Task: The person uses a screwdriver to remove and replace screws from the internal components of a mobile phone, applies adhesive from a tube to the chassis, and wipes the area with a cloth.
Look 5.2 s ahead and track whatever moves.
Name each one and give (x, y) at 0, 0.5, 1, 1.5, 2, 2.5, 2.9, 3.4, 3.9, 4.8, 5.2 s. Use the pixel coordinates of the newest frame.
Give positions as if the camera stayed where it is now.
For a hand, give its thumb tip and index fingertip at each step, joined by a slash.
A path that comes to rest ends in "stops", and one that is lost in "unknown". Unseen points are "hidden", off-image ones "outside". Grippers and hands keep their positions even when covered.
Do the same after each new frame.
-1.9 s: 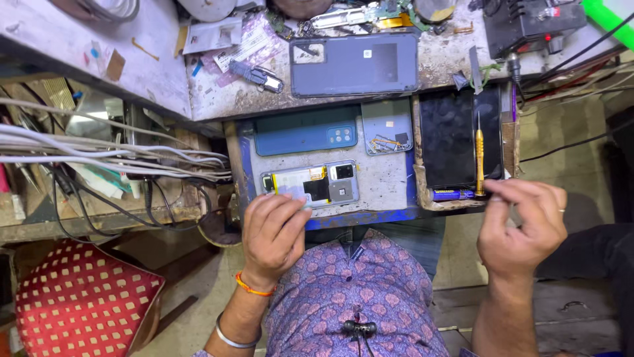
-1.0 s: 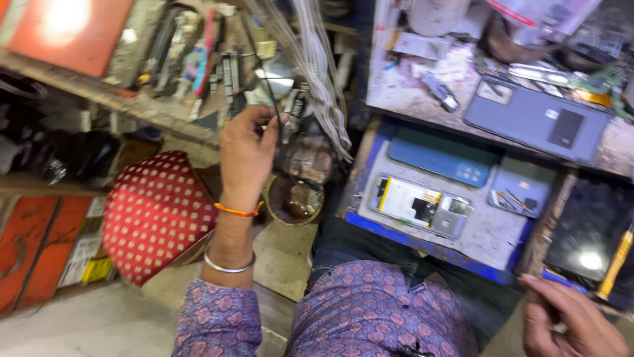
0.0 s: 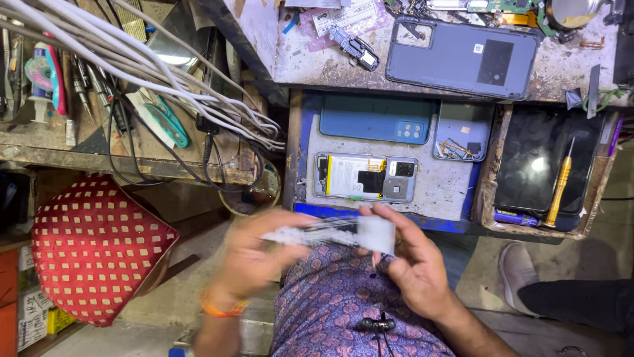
black and white adhesive tube: (335, 232) (415, 241) (395, 194) (398, 200) (397, 201) (435, 227) (435, 237) (431, 226) (438, 224) (474, 196) (366, 149)
small white nozzle cap: (269, 236) (309, 216) (344, 198) (354, 208) (365, 220) (376, 232) (380, 239) (380, 224) (380, 210) (405, 220) (404, 208)
left hand: (297, 249)/(300, 221) (394, 254)/(402, 221) (368, 210)/(372, 182) (371, 215)/(377, 185) (372, 211)/(378, 183) (406, 248)/(409, 213) (405, 256)/(410, 220) (374, 210)/(374, 208) (380, 215)/(375, 197) (407, 230)/(397, 216) (409, 219)/(398, 201)
right hand: (398, 258)/(387, 213) (467, 243)/(437, 230) outside outside outside (484, 218)/(456, 196) (463, 230)/(434, 216) (457, 223)/(420, 208) (473, 221)/(433, 206) (502, 184)/(464, 173) (360, 137)/(351, 142)

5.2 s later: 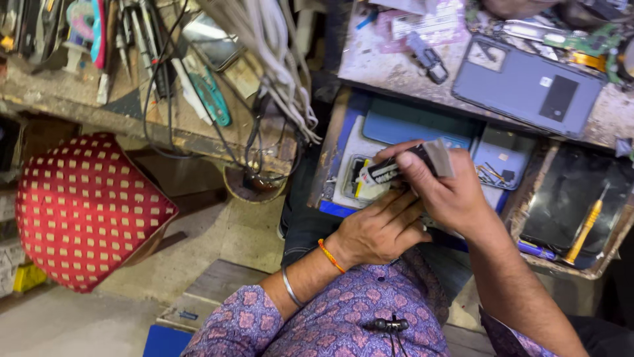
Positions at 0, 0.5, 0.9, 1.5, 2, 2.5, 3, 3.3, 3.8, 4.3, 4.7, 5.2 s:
black and white adhesive tube: (404, 165) (374, 171) (367, 169) (372, 151) (387, 139) (411, 143) (441, 153) (458, 159) (487, 170) (492, 190) (488, 201) (555, 190)
right hand: (404, 152)/(389, 154) (365, 165)/(361, 165) (363, 164)/(357, 155) (377, 151)/(365, 135) (387, 121)/(385, 119) (415, 121)/(410, 123) (448, 130)/(445, 131) (465, 138)/(466, 137) (497, 156)/(498, 153) (503, 179)/(501, 178) (491, 184)/(497, 184) (558, 188)/(548, 180)

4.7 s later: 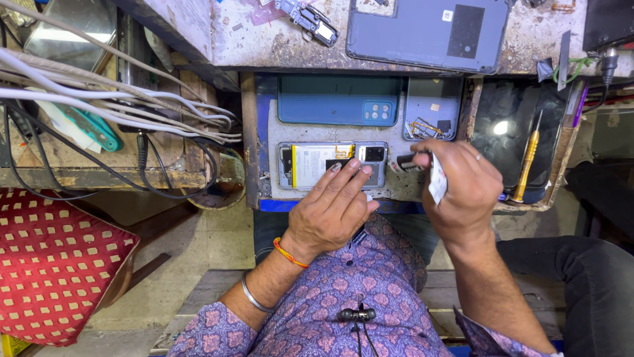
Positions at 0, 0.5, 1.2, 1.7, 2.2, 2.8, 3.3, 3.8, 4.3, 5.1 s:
black and white adhesive tube: (417, 165) (478, 136) (354, 233) (304, 198) (305, 206) (303, 230) (307, 233) (317, 236) (340, 234) (382, 229)
small white nozzle cap: (369, 197) (368, 197) (248, 201) (244, 198) (248, 200) (261, 193) (271, 188) (273, 190) stops
left hand: (375, 204)/(357, 199) (376, 204)/(357, 198) (245, 202)/(249, 194) (230, 200)/(244, 190) (236, 199)/(249, 191) (264, 186)/(271, 174) (263, 186)/(272, 176) (265, 185)/(271, 181) stops
right hand: (417, 145)/(421, 144) (479, 134)/(470, 126) (353, 228)/(348, 206) (300, 194)/(293, 175) (305, 196)/(289, 184) (303, 217)/(287, 204) (304, 222)/(293, 214) (313, 225)/(304, 217) (332, 225)/(329, 216) (372, 227)/(375, 214)

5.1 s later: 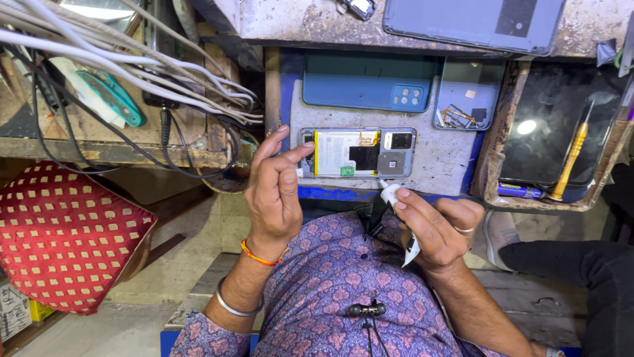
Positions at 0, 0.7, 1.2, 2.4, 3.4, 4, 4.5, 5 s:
black and white adhesive tube: (405, 222) (448, 202) (455, 180) (439, 132) (447, 131) (418, 128) (395, 126) (376, 122)
small white nozzle cap: (299, 173) (302, 172) (302, 173) (299, 173) (299, 173) (300, 174) (302, 178) (287, 186)
left hand: (291, 165)/(295, 164) (295, 166)/(299, 163) (296, 167)/(298, 164) (293, 166)/(296, 162) (293, 167)/(298, 162) (293, 167)/(295, 166) (297, 172)/(295, 170) (289, 189)/(285, 175)
right hand: (396, 219)/(399, 206) (449, 190)/(445, 186) (453, 165)/(450, 160) (443, 119)/(435, 118) (456, 118)/(443, 119) (424, 114)/(413, 115) (401, 112)/(390, 110) (380, 108)/(370, 108)

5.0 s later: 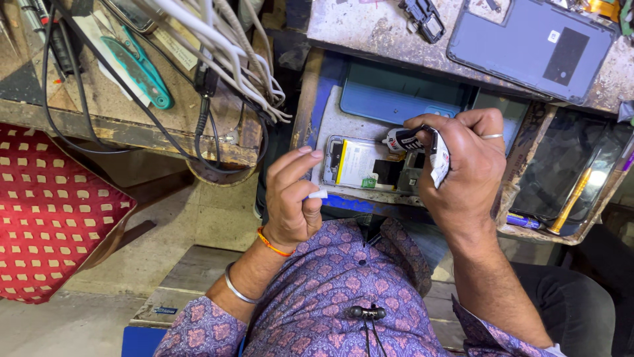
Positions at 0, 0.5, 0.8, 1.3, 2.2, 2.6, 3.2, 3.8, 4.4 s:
black and white adhesive tube: (416, 143) (396, 140) (386, 138) (370, 135) (346, 144) (344, 152) (345, 168) (343, 182) (353, 190)
left hand: (322, 198)/(315, 182) (321, 196)/(313, 182) (322, 196)/(313, 182) (323, 197)/(313, 183) (311, 192)/(305, 178) stops
right hand: (421, 129)/(414, 128) (401, 127)/(394, 125) (394, 128)/(383, 122) (378, 128)/(364, 120) (352, 132)/(339, 124) (350, 146)/(337, 134) (346, 156)/(335, 149) (339, 172)/(331, 164) (350, 180)/(343, 173)

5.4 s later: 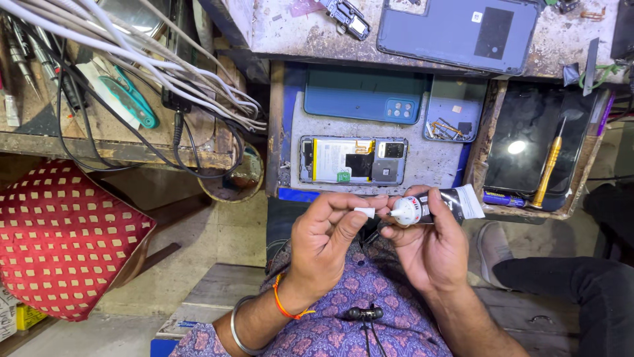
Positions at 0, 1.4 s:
black and white adhesive tube: (436, 206) (394, 242)
left hand: (360, 214)/(365, 206) (365, 247)/(364, 218)
right hand: (441, 193)/(412, 194) (386, 236)/(382, 215)

